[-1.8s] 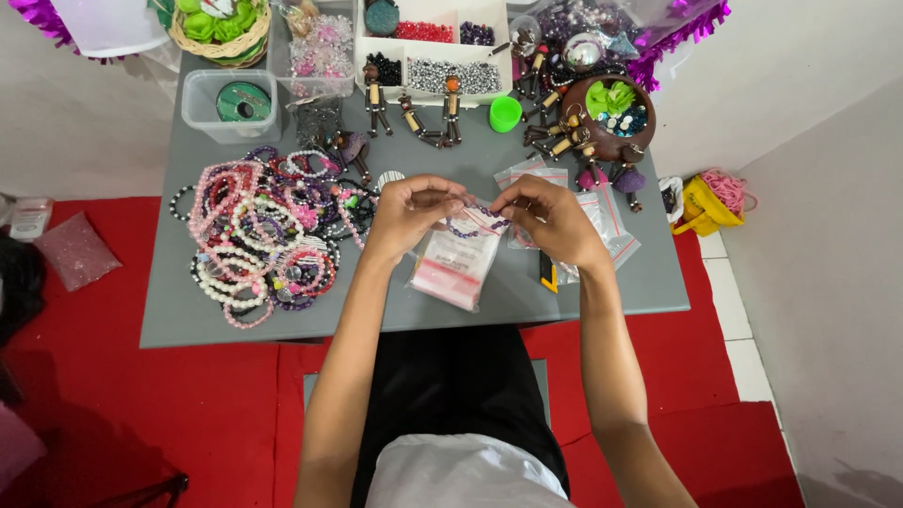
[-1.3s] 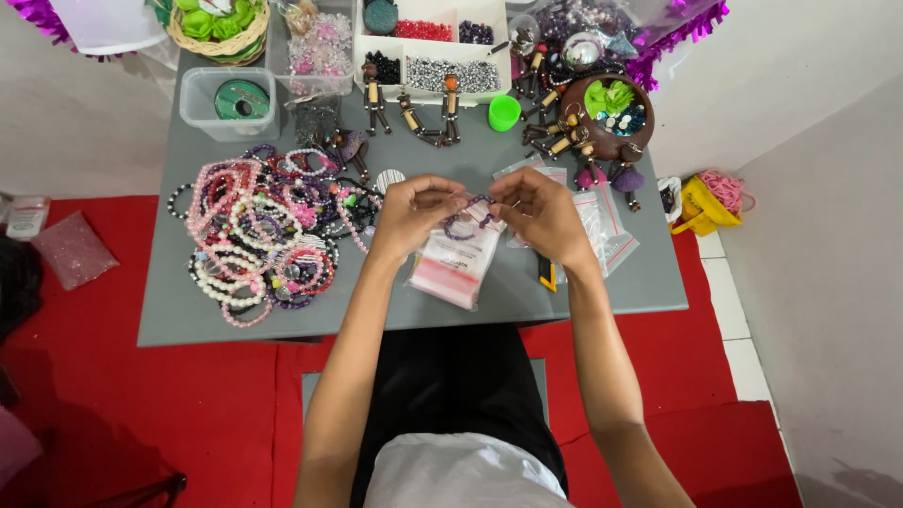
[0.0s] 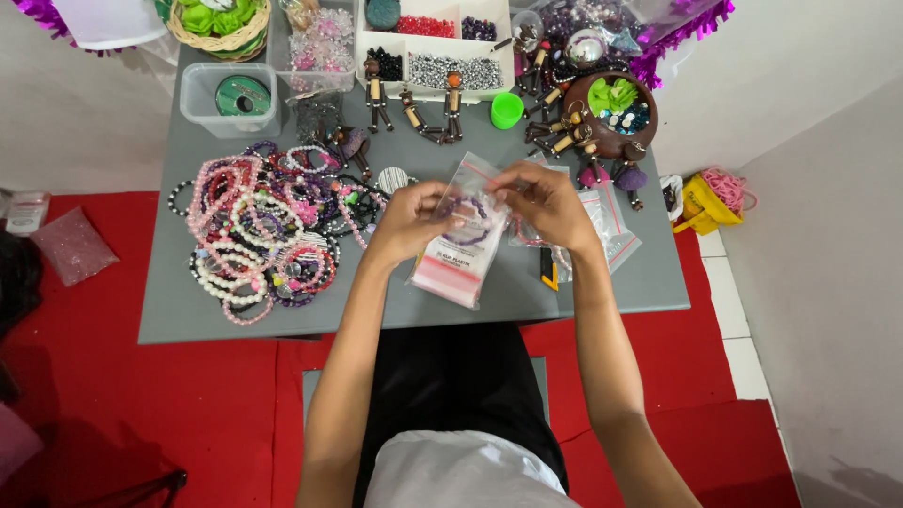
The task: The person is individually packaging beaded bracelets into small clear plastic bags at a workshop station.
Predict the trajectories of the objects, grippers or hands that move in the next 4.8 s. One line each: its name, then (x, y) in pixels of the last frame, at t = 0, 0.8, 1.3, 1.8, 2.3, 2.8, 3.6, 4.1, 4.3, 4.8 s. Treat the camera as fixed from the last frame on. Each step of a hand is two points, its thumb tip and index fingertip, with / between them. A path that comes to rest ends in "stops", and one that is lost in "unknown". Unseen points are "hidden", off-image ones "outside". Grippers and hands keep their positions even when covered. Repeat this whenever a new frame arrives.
purple beaded bracelet: (464, 219) (462, 226) (455, 242) (451, 249) (455, 252) (453, 243) stops
small clear zip bag: (470, 202) (458, 201) (455, 224) (454, 235) stops
left hand: (467, 227)/(464, 198) (458, 215)/(452, 186) (436, 190)/(438, 184) (436, 195)/(436, 191) (440, 205)/(440, 196) (450, 208)/(450, 201) stops
right hand: (498, 194)/(488, 187) (485, 219)/(481, 203) (477, 241)/(477, 224) (482, 212)/(477, 200) (466, 210)/(466, 197) (465, 211)/(462, 199) (459, 209)/(459, 203) (466, 210)/(463, 205) stops

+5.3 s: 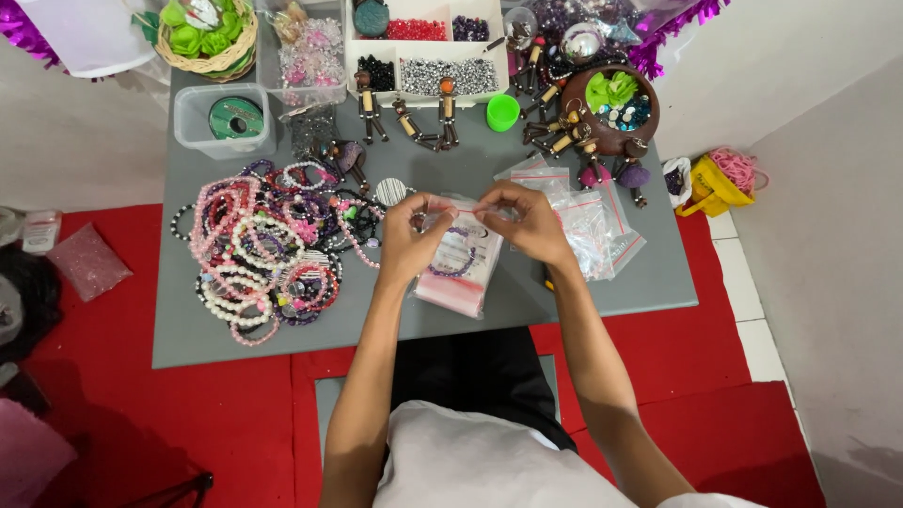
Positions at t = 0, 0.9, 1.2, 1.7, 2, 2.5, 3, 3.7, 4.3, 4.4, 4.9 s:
purple beaded bracelet: (451, 253) (462, 255) (473, 253) (473, 239) (471, 229) (524, 207) (521, 206) (507, 192) stops
small clear zip bag: (456, 241) (467, 245) (477, 244) (477, 217) (467, 206) (522, 191) (521, 195) (502, 172) stops
left hand: (456, 215)/(455, 205) (451, 210)/(448, 204) (455, 213)/(451, 201) (457, 221)/(448, 205) (457, 219)/(447, 204) (421, 223)/(427, 211) (344, 213)/(336, 195) (357, 232)/(360, 230) (444, 255)/(437, 225) (445, 257)/(438, 227) (444, 260)/(435, 232)
right hand: (479, 217)/(476, 210) (486, 219)/(487, 208) (480, 216)/(479, 210) (487, 195)/(486, 186) (488, 211)/(487, 200) (544, 194)/(543, 182) (553, 181)/(561, 171) (483, 204)/(481, 198) (484, 197)/(476, 193) (482, 200)/(475, 195) (481, 198)/(468, 193)

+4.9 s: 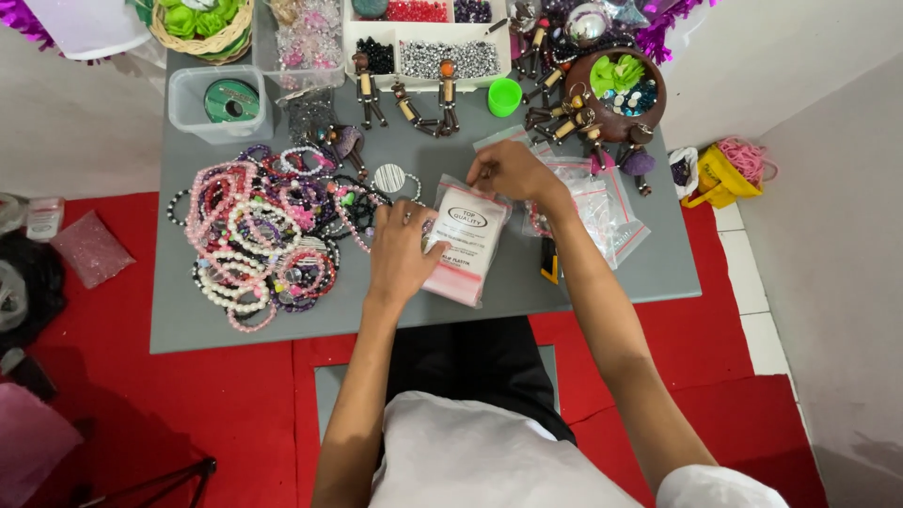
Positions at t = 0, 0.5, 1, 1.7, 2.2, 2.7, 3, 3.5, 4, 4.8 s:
small clear zip bag: hidden (469, 196) (479, 143) (550, 144) (492, 184) (459, 207) (442, 208) (440, 201) (440, 192) (454, 230)
left hand: (442, 249)/(432, 220) (444, 233)/(434, 212) (443, 230)/(438, 218) (439, 235)/(427, 221) (451, 207)/(451, 194) (467, 215)/(461, 208) (462, 216)/(453, 210) (454, 209)/(449, 206) (452, 209)/(447, 202) (443, 218)/(436, 211)
right hand: (480, 187)/(468, 182) (472, 188)/(473, 184) (521, 112)/(516, 109) (586, 122)/(590, 120) (542, 159)/(544, 156) (457, 231)/(468, 216) (464, 221)/(464, 211) (468, 208)/(469, 212) (478, 208)/(464, 209) (477, 223)/(464, 208)

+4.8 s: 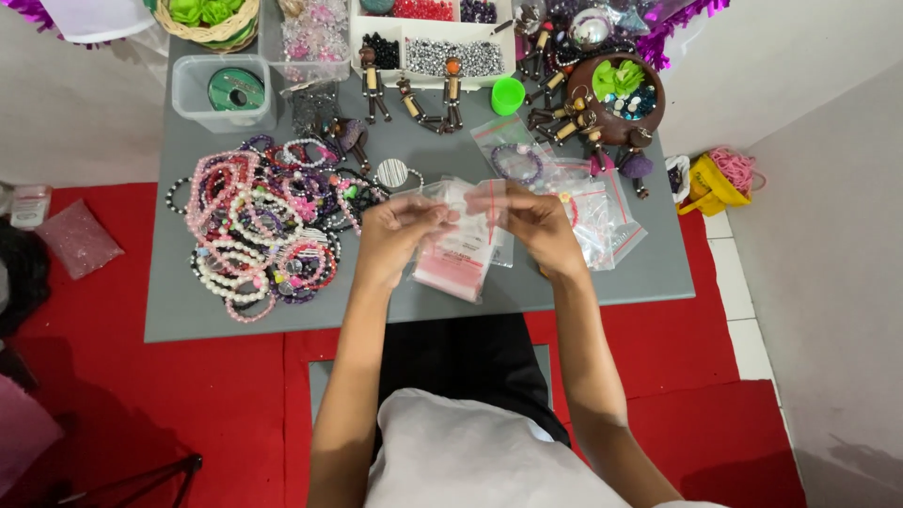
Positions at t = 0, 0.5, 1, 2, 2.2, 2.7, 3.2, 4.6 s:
pink beaded bracelet with flower charm: hidden hidden (289, 201) (430, 206) (440, 209) (460, 207) (476, 200) (469, 217)
left hand: (452, 211)/(444, 205) (433, 206)/(424, 208) (294, 216)/(293, 195) (435, 179)/(443, 192) (449, 189)/(446, 206) (467, 192)/(460, 207) (471, 195)/(469, 185) (469, 200)/(467, 186)
right hand: (486, 217)/(474, 201) (480, 230)/(479, 193) (494, 214)/(496, 183) (484, 214)/(482, 216) (486, 210)/(494, 215) (473, 209)/(473, 198) (491, 194)/(488, 198) (482, 213)/(479, 204)

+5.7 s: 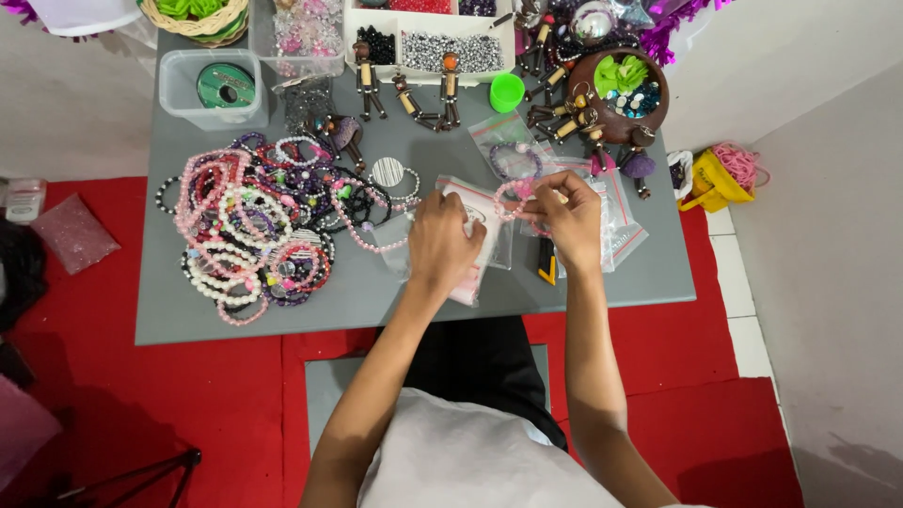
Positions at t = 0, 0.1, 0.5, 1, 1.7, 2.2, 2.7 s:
small clear zip bag: (423, 248) (422, 247) (435, 218) (435, 209) (430, 206) stops
pink beaded bracelet with flower charm: (515, 198) (513, 198) (499, 199) (492, 201) (481, 197) (471, 202) (468, 195)
left hand: (474, 225)/(458, 223) (465, 224)/(455, 218) (461, 218)/(454, 207) (465, 220)/(457, 203) (465, 223)/(452, 201) (459, 224)/(447, 200) (456, 224)/(447, 194)
right hand: (536, 187)/(531, 184) (536, 188)/(532, 187) (525, 191)/(519, 192) (515, 191)/(513, 191) (500, 188)/(505, 190) (483, 202)/(490, 204) (489, 190)/(487, 194)

